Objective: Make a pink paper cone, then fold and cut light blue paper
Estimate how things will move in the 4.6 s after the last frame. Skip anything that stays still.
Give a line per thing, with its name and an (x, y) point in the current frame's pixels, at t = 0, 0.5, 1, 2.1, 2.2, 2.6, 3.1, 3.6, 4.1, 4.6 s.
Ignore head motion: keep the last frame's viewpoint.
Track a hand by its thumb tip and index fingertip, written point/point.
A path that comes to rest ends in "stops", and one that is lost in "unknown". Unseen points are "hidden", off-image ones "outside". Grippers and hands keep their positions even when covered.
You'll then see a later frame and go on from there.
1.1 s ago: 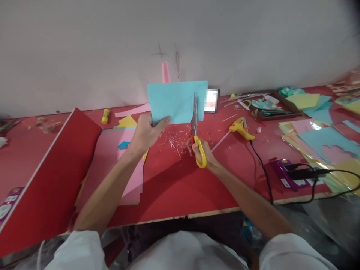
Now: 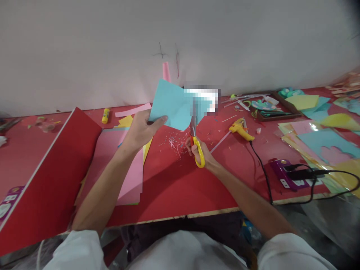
light blue paper sheet: (175, 106) (173, 103) (172, 103) (171, 110) (170, 110) (171, 113) stops
left hand: (166, 120)/(151, 127) (163, 117)/(149, 124) (164, 113)/(150, 123) (161, 112)/(150, 123) stops

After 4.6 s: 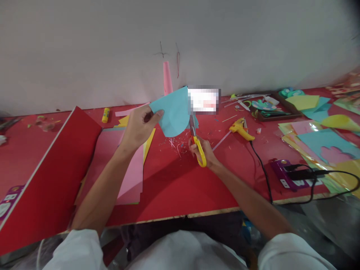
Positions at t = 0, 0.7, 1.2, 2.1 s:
light blue paper sheet: (174, 112) (174, 121) (175, 122) (161, 106)
left hand: (162, 112)/(153, 123) (171, 130)/(162, 135) (171, 132)/(161, 137) (163, 116)/(156, 123)
right hand: (190, 144)/(190, 147) (181, 146)/(188, 149) stops

